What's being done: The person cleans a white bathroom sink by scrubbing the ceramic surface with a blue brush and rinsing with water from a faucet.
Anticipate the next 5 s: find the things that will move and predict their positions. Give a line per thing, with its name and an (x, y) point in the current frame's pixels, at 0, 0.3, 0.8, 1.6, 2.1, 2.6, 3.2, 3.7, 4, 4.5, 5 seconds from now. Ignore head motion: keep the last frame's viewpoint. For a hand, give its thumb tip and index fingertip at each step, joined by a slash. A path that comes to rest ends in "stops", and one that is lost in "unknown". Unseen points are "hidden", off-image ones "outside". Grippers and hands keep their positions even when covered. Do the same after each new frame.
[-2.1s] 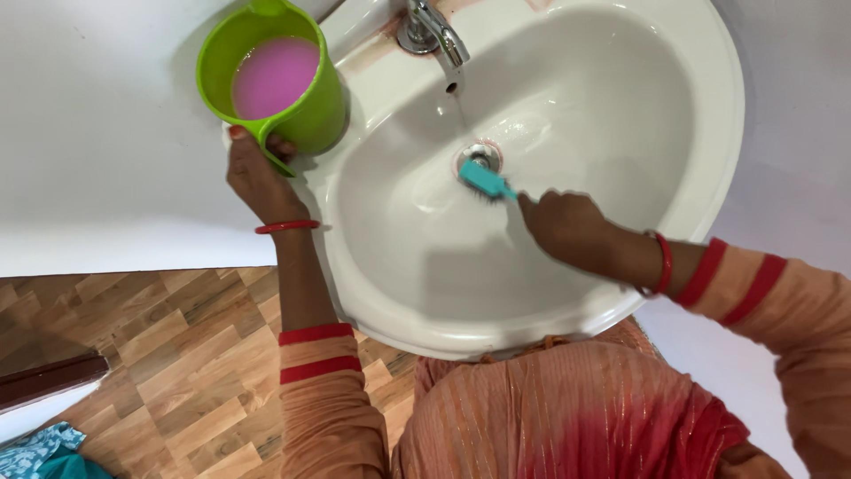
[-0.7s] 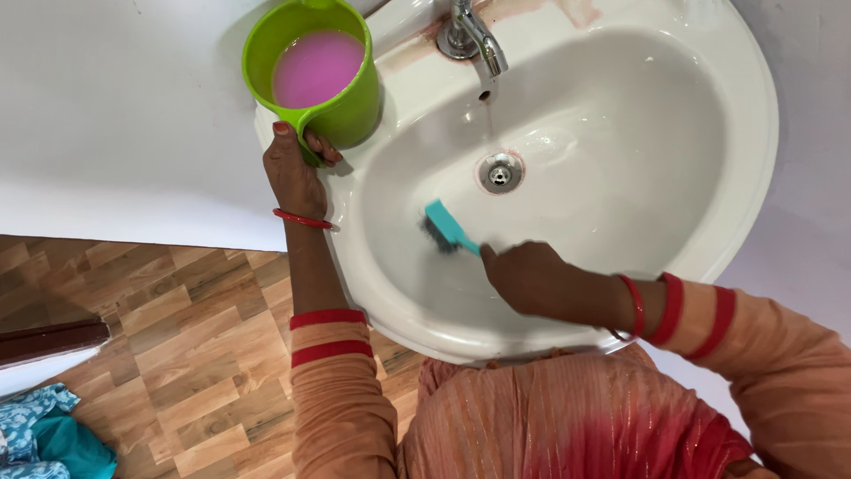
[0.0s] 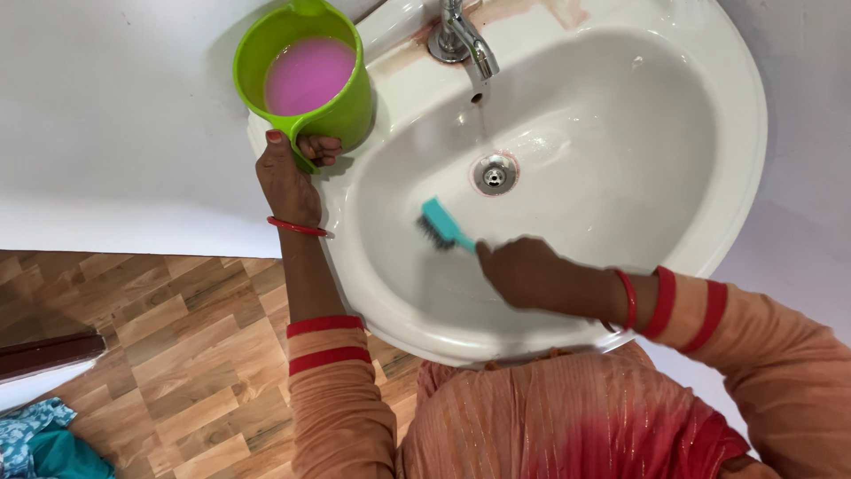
turquoise scrub brush: (469, 245) (476, 209) (469, 230) (479, 216) (471, 235) (470, 244) (478, 225) (479, 262) (496, 204) (560, 247) (566, 227)
left hand: (266, 133)/(308, 155) (268, 133)/(309, 154) (268, 131)/(307, 152) (330, 150)/(307, 142) (329, 144)/(311, 131) (331, 145)/(318, 133) (323, 143)/(319, 146) (315, 137)/(313, 140) stops
right hand: (506, 272)/(485, 236) (503, 253)/(486, 216) (503, 263)/(483, 224) (509, 250)/(489, 214) (510, 259)/(488, 224) (513, 268)/(486, 234) (513, 260)/(488, 225) (521, 286)/(492, 252) (527, 237)/(506, 204) (621, 282)/(576, 244) (626, 257)/(585, 216)

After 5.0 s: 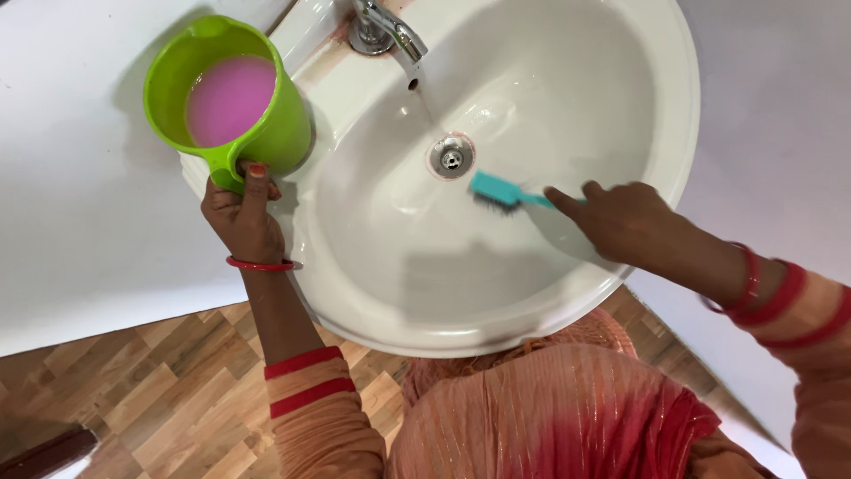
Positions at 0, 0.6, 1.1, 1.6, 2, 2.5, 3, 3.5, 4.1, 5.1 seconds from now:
turquoise scrub brush: (537, 201) (565, 213) (556, 212) (546, 213) (523, 209) (520, 167) (519, 143) (491, 195) (456, 239) (462, 182)
right hand: (603, 219)/(554, 186) (647, 232)/(597, 214) (595, 247)/(573, 218) (542, 280)/(556, 251) (526, 275)/(540, 252) (510, 258)/(519, 220) (517, 231)/(520, 191) (494, 251)/(498, 238) (472, 296)/(461, 270) (473, 258)/(458, 236)

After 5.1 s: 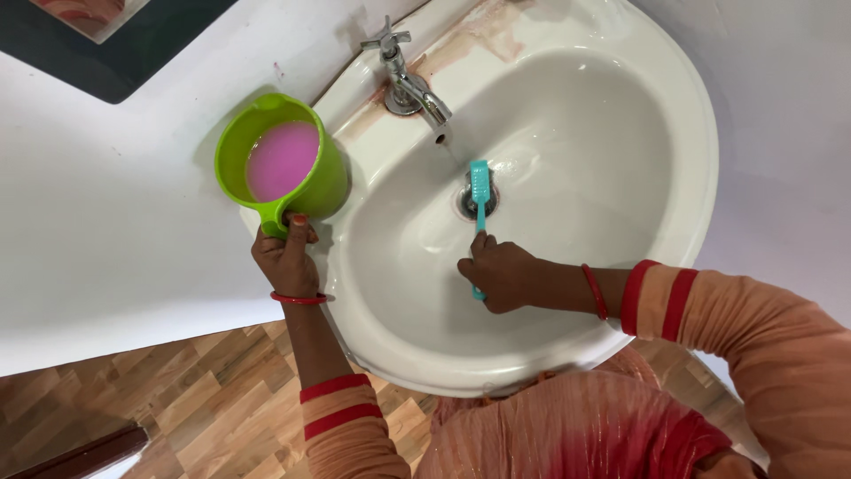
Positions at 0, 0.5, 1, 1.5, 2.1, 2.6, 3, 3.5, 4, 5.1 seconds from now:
turquoise scrub brush: (480, 226) (480, 247) (480, 282) (495, 244) (502, 253) (506, 286) (510, 274) (503, 294) (500, 283) (510, 273)
right hand: (490, 298)/(476, 276) (500, 305)/(482, 284) (508, 329)/(484, 310) (529, 302)/(500, 285) (539, 299)/(511, 287) (541, 319)/(515, 313) (546, 300)/(524, 299) (550, 318)/(522, 314) (547, 321)/(518, 315) (557, 308)/(525, 299)

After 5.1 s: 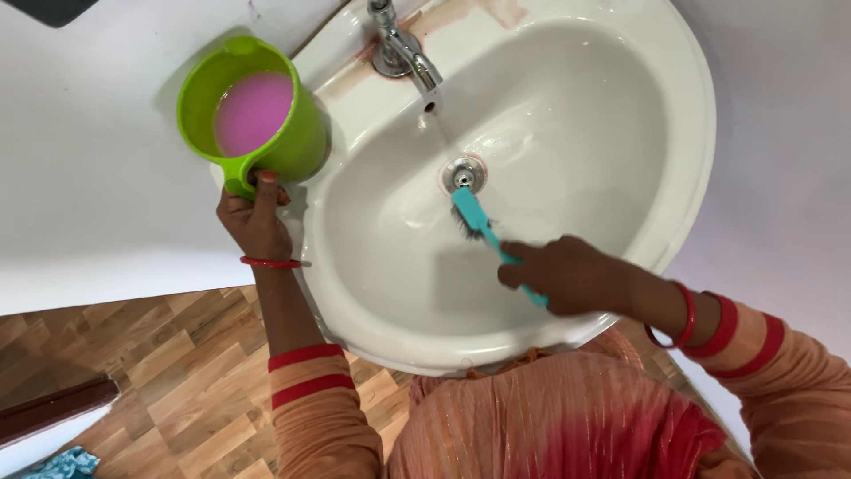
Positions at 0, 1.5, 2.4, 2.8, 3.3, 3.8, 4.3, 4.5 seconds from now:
turquoise scrub brush: (496, 245) (541, 199) (525, 250) (532, 245) (518, 290) (515, 298) (542, 282) (437, 294)
right hand: (541, 283)/(510, 272) (527, 260)/(522, 244) (509, 302)/(508, 280) (517, 299)/(526, 280) (528, 320)/(536, 310) (528, 324)/(530, 315) (551, 309)/(551, 303) (454, 327)/(455, 318)

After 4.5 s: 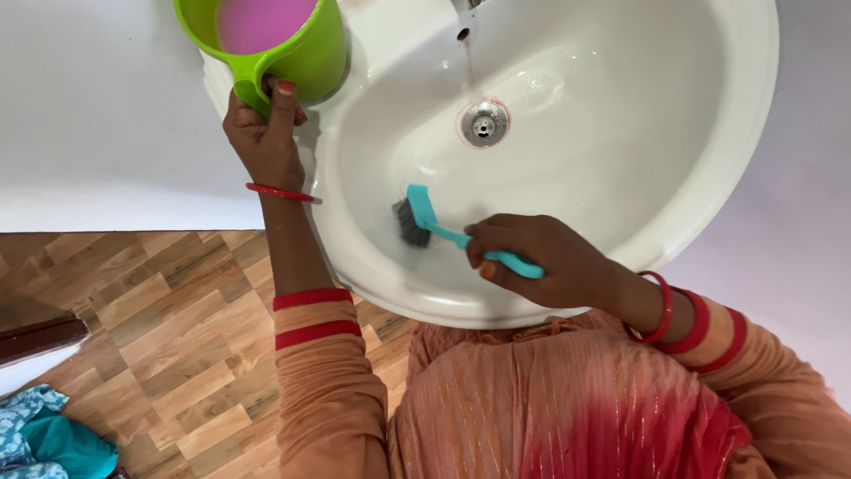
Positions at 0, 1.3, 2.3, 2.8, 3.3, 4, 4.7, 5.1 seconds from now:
turquoise scrub brush: (464, 239) (434, 229) (561, 224) (579, 242) (577, 216) (594, 219) (609, 159) (615, 169)
left hand: (285, 81)/(281, 85) (285, 82)/(282, 86) (285, 79)/(276, 78) (282, 81)/(272, 82) (274, 81)/(265, 83) (267, 83)/(256, 80) (262, 74)/(252, 73) (261, 78)/(251, 76)
right hand: (481, 276)/(481, 267) (439, 292)/(440, 257) (618, 215)/(578, 215) (594, 253)/(590, 243) (592, 254)/(593, 240) (589, 268)/(591, 248) (574, 222)/(584, 203) (592, 230)/(598, 210)

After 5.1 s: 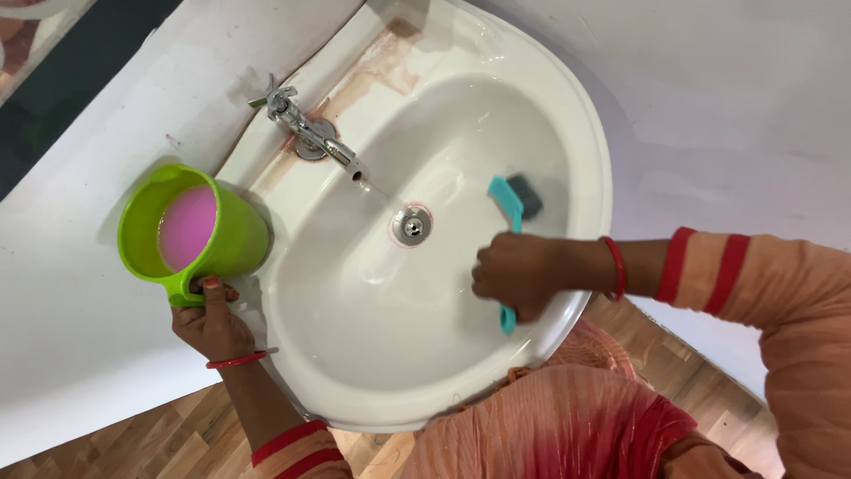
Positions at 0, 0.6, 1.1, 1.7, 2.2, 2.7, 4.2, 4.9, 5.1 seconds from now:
turquoise scrub brush: (513, 246) (515, 205) (514, 281) (465, 334) (467, 342) (446, 338) (445, 315) (501, 311) (484, 274)
left hand: (210, 278)/(202, 278) (211, 282)/(203, 280) (219, 281)/(215, 282) (221, 281)/(221, 284) (221, 281)/(221, 283) stops
right hand: (516, 302)/(513, 284) (539, 266)/(523, 255) (523, 318)/(520, 306) (486, 364)/(477, 352) (487, 363)/(482, 353) (475, 378)/(472, 360) (488, 366)/(477, 340) (502, 331)/(502, 318) (494, 314)/(494, 298)

